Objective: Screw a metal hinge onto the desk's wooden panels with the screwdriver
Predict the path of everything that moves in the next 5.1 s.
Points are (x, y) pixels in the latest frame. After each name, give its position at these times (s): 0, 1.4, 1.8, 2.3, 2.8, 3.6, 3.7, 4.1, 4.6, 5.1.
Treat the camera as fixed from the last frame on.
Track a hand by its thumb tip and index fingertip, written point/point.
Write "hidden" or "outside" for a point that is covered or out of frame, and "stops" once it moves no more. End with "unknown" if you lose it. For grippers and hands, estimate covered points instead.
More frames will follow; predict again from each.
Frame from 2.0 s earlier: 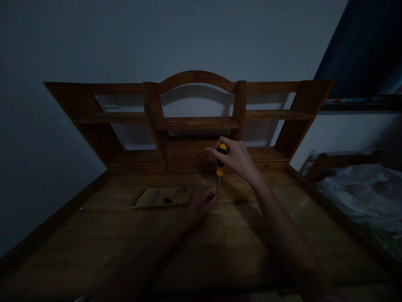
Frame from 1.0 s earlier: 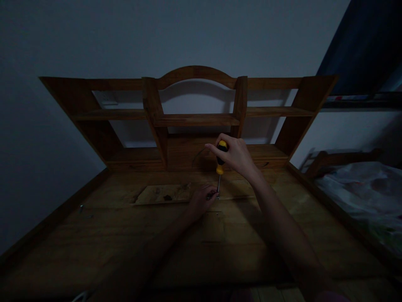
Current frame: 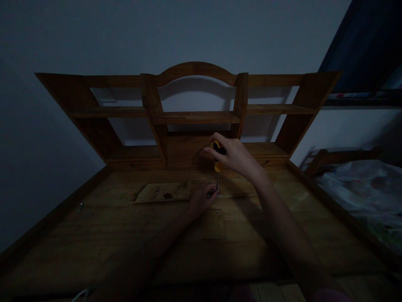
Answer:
left hand: (217, 192)/(218, 189) (217, 193)/(218, 190) (218, 194)/(219, 190) (221, 197)/(218, 193) (212, 203)/(209, 179) (210, 197)/(212, 181) (210, 197)/(212, 181) (210, 195)/(214, 182) (210, 195)/(215, 186) (210, 195)/(215, 186)
right hand: (211, 150)/(209, 143) (215, 153)/(211, 143) stops

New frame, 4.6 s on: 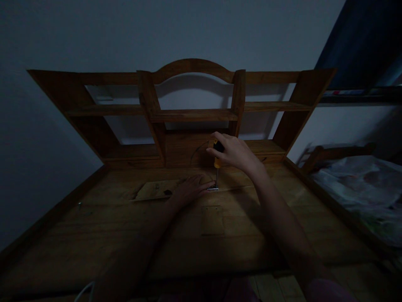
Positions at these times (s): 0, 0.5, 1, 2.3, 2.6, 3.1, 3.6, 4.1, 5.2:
yellow and black screwdriver: (218, 160) (217, 160) (219, 161) (218, 155) (210, 159) (210, 159) (208, 162) (205, 162) (208, 161)
right hand: (212, 150)/(211, 136) (213, 151)/(208, 135) (216, 151)/(211, 138) (214, 145)/(213, 133) (207, 148)/(205, 136) (205, 150)/(204, 138) (205, 153)/(199, 137) (206, 149)/(197, 135) (205, 151)/(203, 137)

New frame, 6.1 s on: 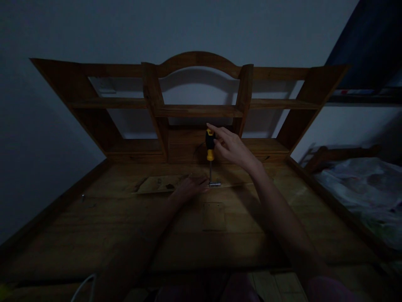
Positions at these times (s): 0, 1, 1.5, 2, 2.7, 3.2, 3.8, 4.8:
right hand: (215, 141)/(207, 126) (212, 140)/(212, 131) (209, 142)/(206, 137) (211, 144)/(206, 138) (205, 148)/(210, 139) (206, 145)/(209, 137) (208, 143)/(208, 136) (210, 149)/(204, 128)

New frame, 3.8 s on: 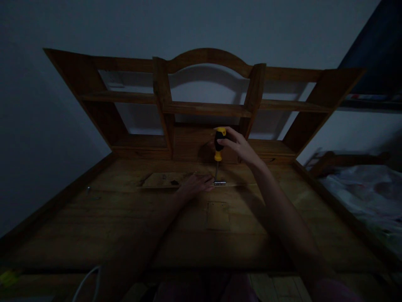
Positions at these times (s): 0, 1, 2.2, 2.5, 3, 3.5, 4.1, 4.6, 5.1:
right hand: (217, 141)/(217, 134) (219, 147)/(214, 126) stops

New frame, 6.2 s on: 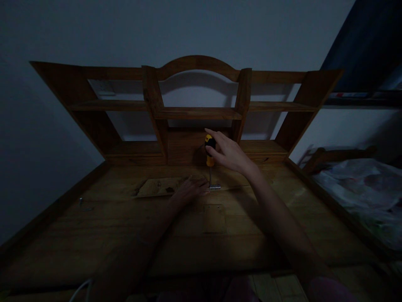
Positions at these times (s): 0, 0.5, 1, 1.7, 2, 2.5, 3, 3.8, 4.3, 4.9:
yellow and black screwdriver: (210, 157) (211, 157) (210, 157) (210, 158) (211, 158) (212, 156) (220, 146) (221, 155) stops
left hand: (207, 190)/(209, 186) (207, 191)/(209, 186) (207, 191)/(209, 186) (207, 191)/(209, 186) (207, 192)/(209, 186) (208, 191)/(209, 185) (207, 191)/(212, 182) (209, 192)/(215, 181) (209, 192)/(216, 184) (209, 191)/(217, 184)
right hand: (208, 148)/(205, 131) (209, 149)/(204, 131) (209, 149)/(203, 130) (210, 149)/(202, 131) (206, 150)/(204, 136) (206, 149)/(205, 134) (219, 137)/(220, 122) (217, 145)/(217, 134) stops

